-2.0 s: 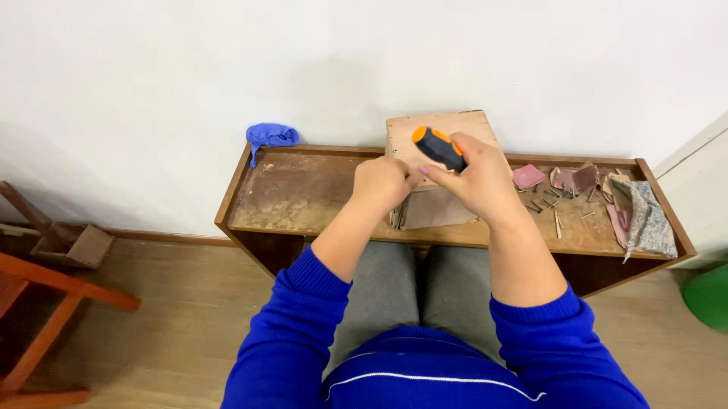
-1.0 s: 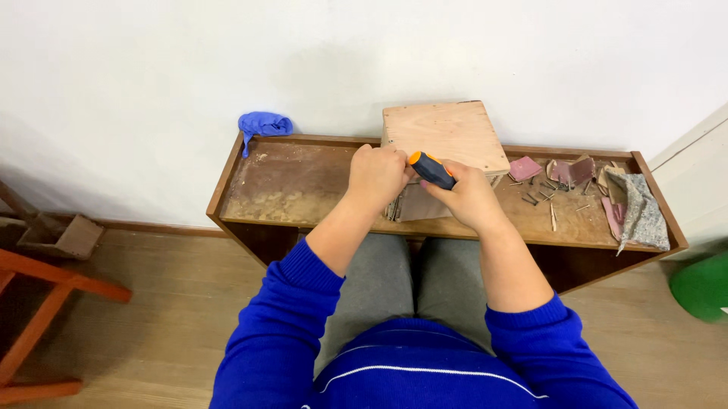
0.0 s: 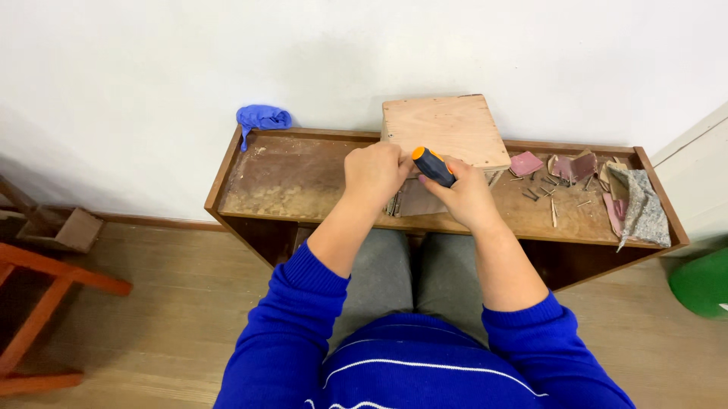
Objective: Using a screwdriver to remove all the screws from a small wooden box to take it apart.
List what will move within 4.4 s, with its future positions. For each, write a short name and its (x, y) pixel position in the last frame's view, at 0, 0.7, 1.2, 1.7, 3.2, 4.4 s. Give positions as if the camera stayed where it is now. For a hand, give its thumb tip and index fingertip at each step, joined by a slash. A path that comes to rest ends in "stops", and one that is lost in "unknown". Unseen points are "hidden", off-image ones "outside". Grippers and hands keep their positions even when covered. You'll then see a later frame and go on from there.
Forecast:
black and orange screwdriver: (437, 169) (437, 170) (462, 183) (526, 173) (562, 204) (482, 167)
small wooden box: (444, 151) (443, 152) (443, 151) (446, 150) (447, 152) (414, 155)
left hand: (406, 164)/(394, 166) (404, 157)/(395, 165) (440, 173)/(426, 187) (427, 162)/(420, 165) (392, 121)/(379, 99) (397, 193)/(361, 170)
right hand: (417, 180)/(426, 174) (421, 181)/(427, 170) (434, 186)/(439, 180) (505, 177)/(515, 181) (538, 204)/(546, 196) (470, 151)/(465, 147)

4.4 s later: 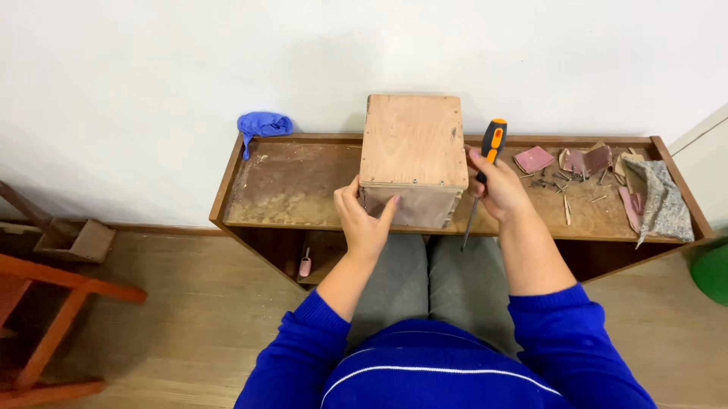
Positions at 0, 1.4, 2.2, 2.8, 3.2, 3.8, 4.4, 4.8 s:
black and orange screwdriver: (485, 168) (539, 97) (479, 85) (520, 81) (513, 68) (498, 66) stops
small wooden box: (413, 160) (419, 158) (419, 162) (426, 175) stops
left hand: (397, 199)/(359, 178) (409, 191)/(406, 177) (409, 192)/(405, 177) (463, 120)/(470, 91) (545, 65)/(515, 43) (537, 53)/(517, 19) (536, 57)/(529, 3) (526, 67)/(517, 0)
right hand: (471, 152)/(466, 148) (516, 79)/(513, 96) (453, 91)/(467, 104) (549, 74)/(495, 95) (497, 78)/(501, 70) (504, 83)/(509, 46) (515, 80)/(500, 50) (503, 83)/(500, 61)

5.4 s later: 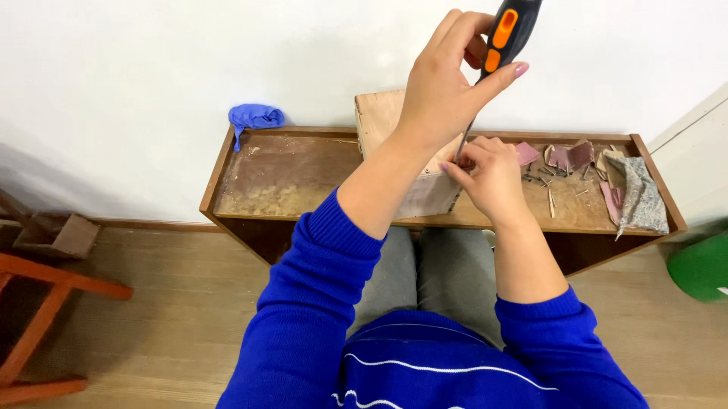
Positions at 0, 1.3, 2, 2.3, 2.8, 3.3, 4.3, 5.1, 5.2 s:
black and orange screwdriver: (494, 61) (432, 69) (447, 76) (453, 81) (452, 70) (470, 86) (476, 77) (465, 75) (464, 75)
small metal screw: (456, 166) (527, 183) hidden hidden hidden hidden hidden hidden hidden
left hand: (521, 68)/(501, 39) (455, 65)/(435, 44) (472, 76)/(449, 54) (478, 86)/(456, 58) (474, 82)/(455, 60) (496, 91)/(457, 79) (495, 95)/(476, 53) (470, 100)/(464, 88) (470, 102)/(449, 97)
right hand: (442, 164)/(463, 170) (531, 187)/(525, 181) (527, 187)/(522, 183) (526, 187)/(523, 184) (523, 186)/(525, 181) (504, 83)/(519, 47) (472, 68)/(496, 28) (477, 49)/(487, 9) (466, 36)/(472, 9)

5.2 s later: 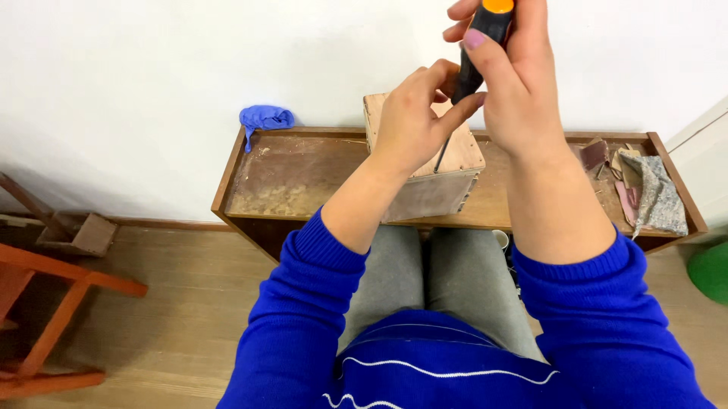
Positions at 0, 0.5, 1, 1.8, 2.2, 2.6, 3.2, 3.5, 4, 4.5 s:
black and orange screwdriver: (473, 70) (456, 73) (453, 69) (464, 68) (462, 67) (444, 73) (432, 63) (422, 57) (406, 52) (404, 58)
left hand: (479, 97)/(458, 93) (460, 105)/(452, 88) (464, 93)/(460, 71) (472, 95)/(467, 65) (473, 94)/(464, 71) (468, 94)/(452, 92) (450, 91)/(447, 78) (443, 83)/(438, 66) (428, 78)/(423, 59) (426, 83)/(421, 68)
right hand: (475, 30)/(481, 2) outside/(463, 1) (467, 20)/outside (463, 37)/outside (461, 42)/outside (443, 68)/(480, 19) (423, 172)/(431, 165) (428, 165)/(441, 167) (439, 169)/(438, 168) (434, 168)/(437, 163)

